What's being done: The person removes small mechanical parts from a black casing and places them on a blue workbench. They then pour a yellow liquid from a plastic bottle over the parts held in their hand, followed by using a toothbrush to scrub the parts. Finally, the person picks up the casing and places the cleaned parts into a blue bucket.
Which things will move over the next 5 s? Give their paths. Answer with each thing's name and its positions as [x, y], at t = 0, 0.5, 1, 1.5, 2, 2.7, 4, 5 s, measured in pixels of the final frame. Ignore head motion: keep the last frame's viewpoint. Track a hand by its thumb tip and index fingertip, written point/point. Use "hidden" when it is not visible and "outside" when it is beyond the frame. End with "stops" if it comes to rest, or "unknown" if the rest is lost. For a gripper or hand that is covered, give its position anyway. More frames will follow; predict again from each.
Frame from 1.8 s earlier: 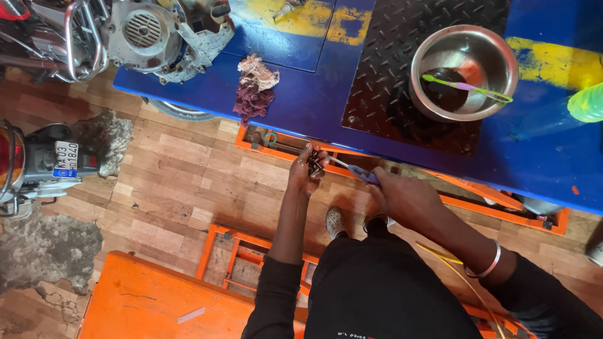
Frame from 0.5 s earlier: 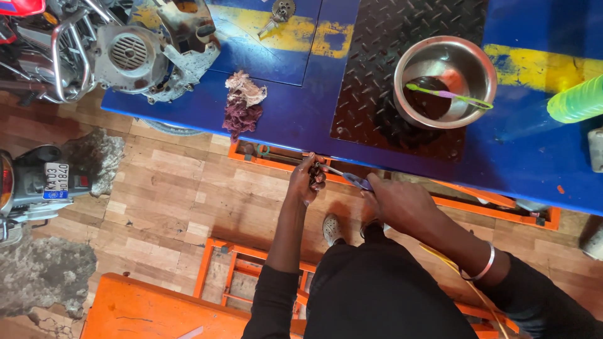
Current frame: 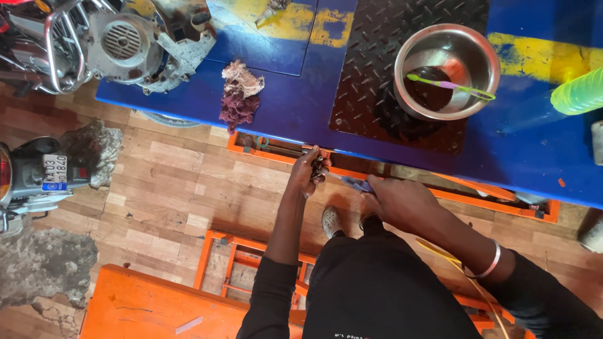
bunch of small metal parts: [318, 169] [319, 172] [324, 173] [329, 178] [331, 174] [335, 181] [341, 181] [323, 186]
blue air blow gun with yellow hose: [358, 185] [360, 192] [365, 188] [376, 181] [378, 180] [382, 182] [394, 187] [543, 198]
left hand: [315, 146]/[321, 156] [315, 151]/[322, 159] [322, 152]/[326, 162] [330, 154]/[334, 165] [341, 165]/[343, 172] [335, 156]/[340, 168] [343, 155]/[347, 167] [310, 161]/[318, 169]
right hand: [367, 197]/[378, 189] [369, 208]/[380, 200] [372, 204]/[384, 197] [384, 196]/[393, 189] [388, 193]/[397, 184] [389, 198]/[397, 183] [402, 199]/[409, 186] [525, 207]/[530, 190]

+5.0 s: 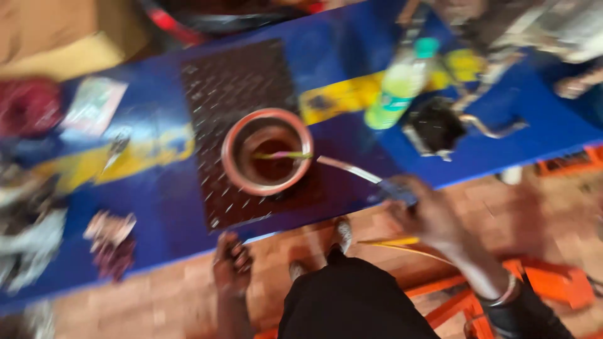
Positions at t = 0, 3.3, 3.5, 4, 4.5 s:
bunch of small metal parts: [239, 256] [135, 169] [135, 179] stops
blue air blow gun with yellow hose: [396, 191] hidden outside stops
black finned metal casing: [434, 126] [434, 126] [434, 126] [447, 139] [438, 148]
left hand: [221, 236]/[232, 240] [152, 183]/[148, 182] [166, 183]/[166, 183] [198, 186]/[199, 187] [319, 188]/[318, 183]

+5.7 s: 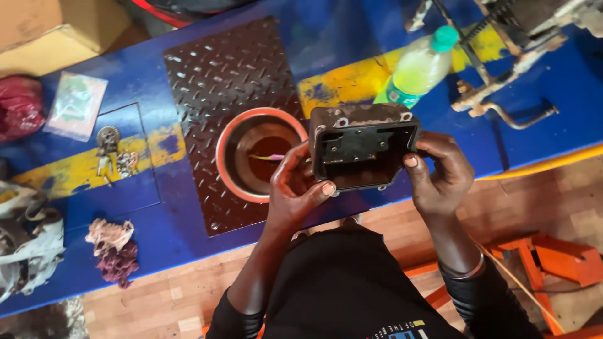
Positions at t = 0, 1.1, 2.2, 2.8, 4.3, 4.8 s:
black finned metal casing: [364, 149] [248, 171] [320, 173] [346, 184] [351, 116] [322, 160]
maroon and pink rag: [113, 250] [113, 250] [113, 250] [113, 250] [21, 262] [131, 255]
left hand: [331, 186]/[318, 141] [241, 205]/[198, 165] [329, 196]/[310, 166] [351, 188]/[334, 167] [19, 251]/[16, 265] [129, 264]/[123, 263]
right hand: [407, 155]/[417, 142] [297, 159]/[288, 145] [330, 192]/[308, 171] [350, 183]/[341, 163] [340, 103]/[336, 98] [312, 181]/[308, 171]

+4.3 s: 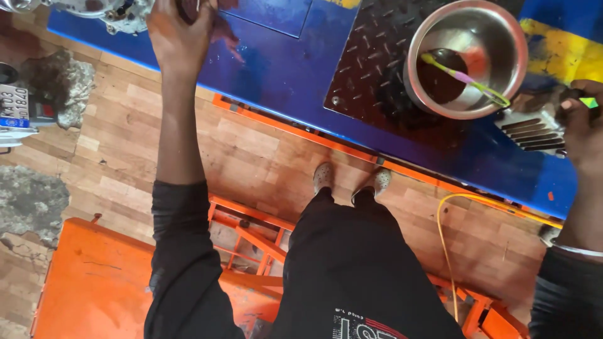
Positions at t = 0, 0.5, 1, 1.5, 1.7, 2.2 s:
black finned metal casing: [539, 122] [510, 142] [526, 134] stops
maroon and pink rag: [203, 14] [269, 92] [371, 136] [354, 194] [376, 185] [460, 209]
left hand: [210, 1]/[199, 14] [270, 100]/[263, 94] [362, 139]/[364, 129] [381, 227]/[390, 211] [377, 241]/[381, 229] [465, 228]/[506, 224]
right hand: [570, 104]/[574, 96] [510, 155]/[524, 143] [470, 172]/[489, 158] [379, 199]/[369, 178] [392, 192]/[378, 184] [454, 221]/[447, 207]

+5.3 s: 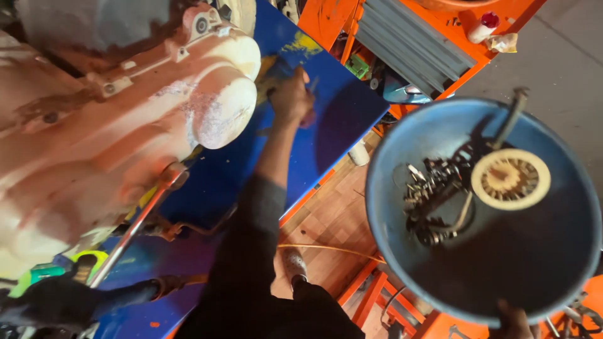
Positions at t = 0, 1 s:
maroon and pink rag: [307, 115] [256, 308]
blue plastic basin of engine parts: [482, 212] [339, 100]
left hand: [308, 92]/[302, 79] [272, 303]/[251, 291]
right hand: [504, 299]/[512, 284] [306, 252]/[294, 235]

